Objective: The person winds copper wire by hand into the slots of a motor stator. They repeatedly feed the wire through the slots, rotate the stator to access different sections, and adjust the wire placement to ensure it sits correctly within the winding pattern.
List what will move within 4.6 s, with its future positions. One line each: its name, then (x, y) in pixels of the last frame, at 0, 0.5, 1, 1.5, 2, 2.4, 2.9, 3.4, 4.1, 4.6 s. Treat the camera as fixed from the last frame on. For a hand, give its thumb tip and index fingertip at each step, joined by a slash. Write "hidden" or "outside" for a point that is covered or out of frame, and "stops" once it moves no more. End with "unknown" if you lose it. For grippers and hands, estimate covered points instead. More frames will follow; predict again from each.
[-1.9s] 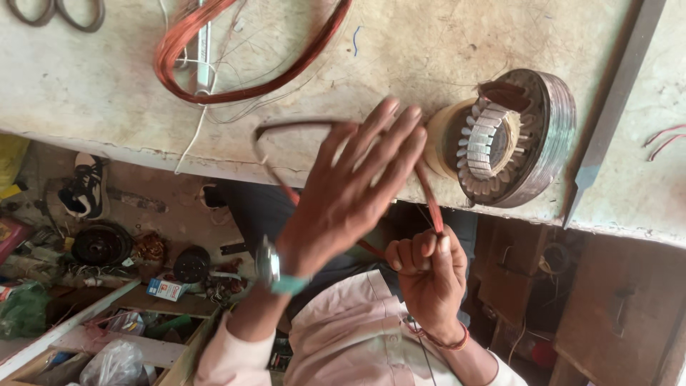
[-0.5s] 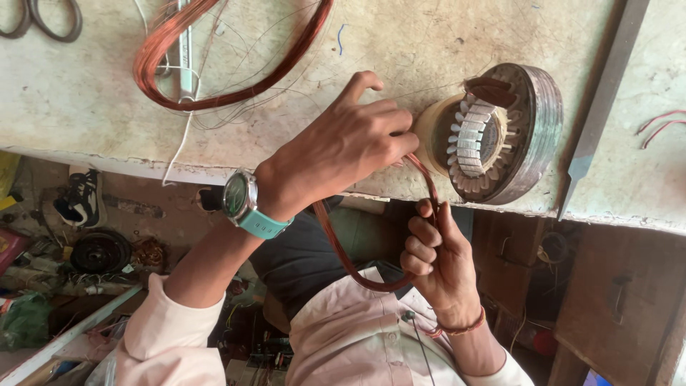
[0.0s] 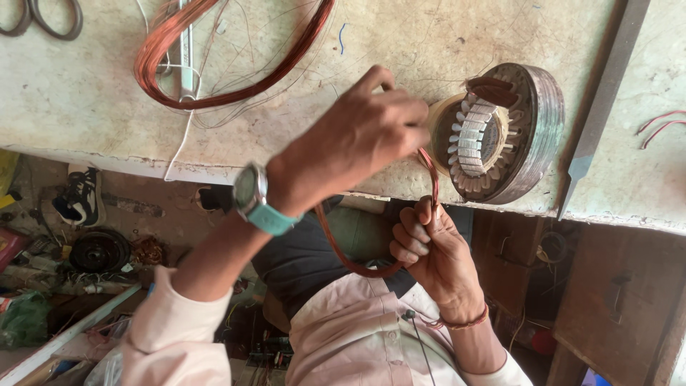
small copper wire coil: (375, 198) (374, 178) (375, 175) (399, 155) (399, 151) (400, 157) (403, 160) (405, 163) (410, 165) (412, 164)
left hand: (413, 132)/(415, 135) (405, 159)/(439, 133) (412, 141)/(427, 133) (452, 110)/(456, 104) (444, 109)/(461, 95) (445, 111)/(460, 92) (443, 115)/(458, 94) (448, 115)/(453, 95) (451, 108)/(468, 94) (449, 109)/(466, 95)
right hand: (435, 213)/(427, 224) (437, 214)/(432, 221) (443, 221)/(422, 220) (488, 161)/(493, 144) (502, 145)/(505, 152) (510, 132)/(514, 131) (490, 135)/(509, 119) (494, 135)/(510, 122) (498, 136)/(515, 132) (498, 125)/(514, 123)

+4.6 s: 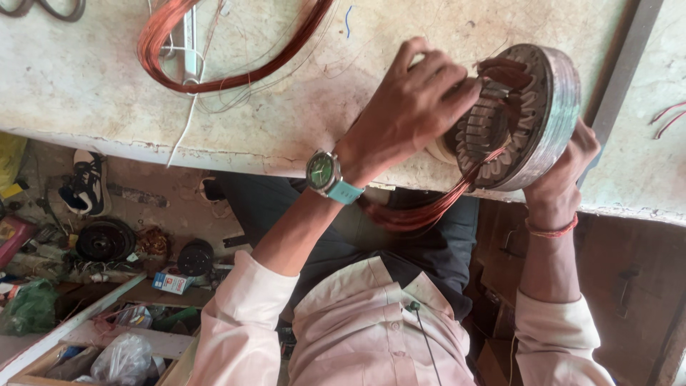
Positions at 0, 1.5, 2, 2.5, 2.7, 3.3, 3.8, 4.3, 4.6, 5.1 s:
small copper wire coil: (418, 152) (423, 156) (424, 156) (427, 155) (433, 155) (416, 128) (402, 99) (398, 90) (388, 86) (387, 88)
left hand: (457, 95)/(476, 80) (452, 85)/(464, 75) (458, 96)/(474, 78) (455, 104)/(469, 83) (456, 147)/(464, 109) (441, 170)/(423, 176) (375, 121)/(347, 132) (371, 141)/(357, 102) (454, 143)/(466, 114) (455, 131)/(466, 117)
right hand: (508, 112)/(524, 110) (514, 130)/(540, 112) (502, 131)/(532, 106) (501, 124)/(526, 95) (503, 125)/(529, 98) (500, 125)/(526, 98) (511, 139)/(516, 126) (511, 141)/(520, 126) (512, 136)/(535, 109) (499, 142)/(512, 124)

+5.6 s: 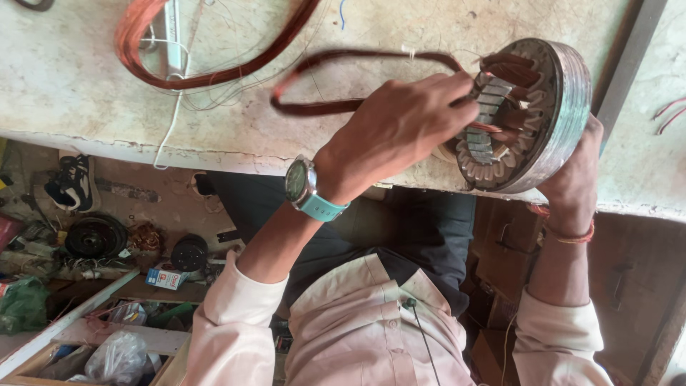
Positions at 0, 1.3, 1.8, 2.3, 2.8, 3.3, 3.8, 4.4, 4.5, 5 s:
small copper wire coil: (383, 84) (377, 83) (378, 84) (379, 84) (381, 84) (379, 85) (382, 89) (379, 100) (379, 103) (370, 117)
left hand: (446, 107)/(456, 103) (440, 119)/(461, 105) (445, 117)/(461, 108) (445, 117)/(462, 106) (450, 122)/(457, 111) (448, 118)/(461, 108) (432, 129)/(448, 123) (402, 148)/(440, 122) (379, 144)/(414, 121) (327, 152)/(309, 142)
right hand: (506, 134)/(519, 120) (507, 134)/(514, 114) (510, 142)/(522, 116) (508, 135)/(517, 119) (504, 135)/(516, 115) (508, 142)/(547, 109) (506, 133)/(521, 109) (510, 111)/(556, 90) (505, 109)/(551, 81) (497, 126)/(515, 98)

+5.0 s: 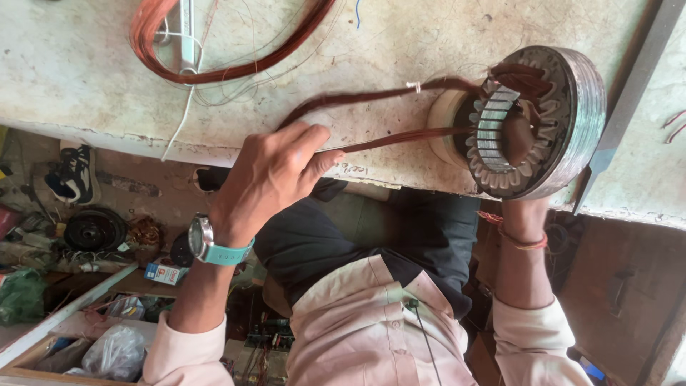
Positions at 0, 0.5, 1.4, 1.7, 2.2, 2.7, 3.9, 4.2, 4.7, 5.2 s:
small copper wire coil: (381, 118) (380, 109) (380, 120) (378, 118) (375, 112) (376, 120) (372, 100) (371, 97) (374, 97) (373, 102)
left hand: (337, 152)/(320, 142) (430, 95)/(468, 61) (433, 102)/(447, 60) (432, 78)/(436, 55) (385, 99)/(386, 42) (444, 139)/(457, 122) (428, 132)/(457, 117) (444, 147)/(440, 131) (437, 133)/(454, 118) (393, 142)/(373, 129)
right hand: (507, 131)/(526, 103) (502, 129)/(520, 105) (522, 137)/(526, 124) (512, 136)/(525, 123) (486, 140)/(520, 119) (519, 135)/(560, 106) (503, 141)/(536, 128) (504, 138)/(509, 121) (497, 157)/(495, 127) (479, 184)/(465, 135)

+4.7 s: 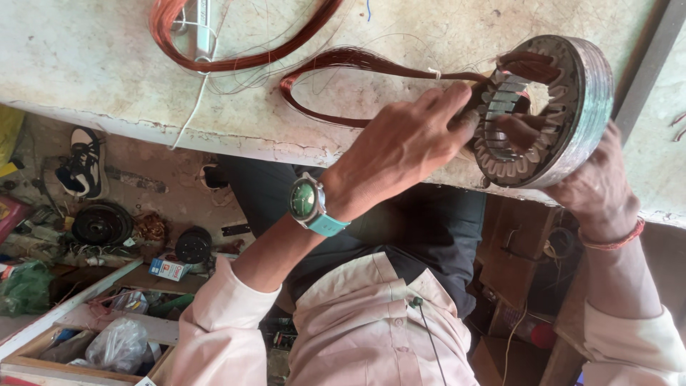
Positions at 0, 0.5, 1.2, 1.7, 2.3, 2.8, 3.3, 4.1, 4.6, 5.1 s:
small copper wire coil: (383, 91) (382, 94) (420, 137) (397, 117) (422, 163) (429, 171) (434, 169) (449, 156) (459, 149) (479, 141)
left hand: (445, 127)/(461, 112) (401, 134)/(382, 122) (394, 84)/(437, 118) (370, 137)/(399, 99) (458, 128)/(492, 102) (482, 158)/(475, 144) (488, 128)/(475, 128) (503, 93)/(496, 90) (490, 101)/(502, 78) (463, 99)/(500, 71)
right hand: (504, 152)/(503, 121) (487, 177)/(473, 127) (486, 169)/(482, 124) (480, 155)/(470, 121) (483, 170)/(479, 131) (482, 175)/(486, 135) (479, 171)/(484, 137) (537, 153)/(537, 125) (527, 112)/(532, 105) (544, 113)/(581, 114)

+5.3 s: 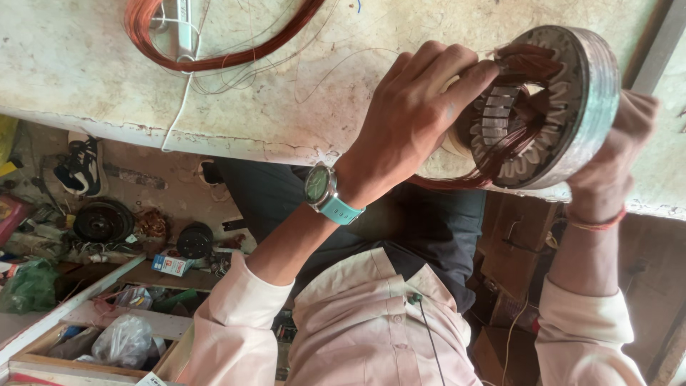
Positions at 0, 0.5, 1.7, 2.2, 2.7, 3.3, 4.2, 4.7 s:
left hand: (460, 101)/(486, 67) (484, 88)/(495, 70) (483, 81)/(497, 70) (485, 78)/(497, 70) (479, 80)/(505, 64) (489, 78)/(503, 63) (490, 68)/(480, 60) (493, 61)/(477, 59)
right hand: (526, 112)/(555, 94) (518, 102)/(560, 54) (529, 93)/(595, 60) (532, 87)/(598, 36) (531, 97)/(579, 52) (522, 104)/(560, 73) (521, 118)/(546, 93) (536, 125)/(569, 96)

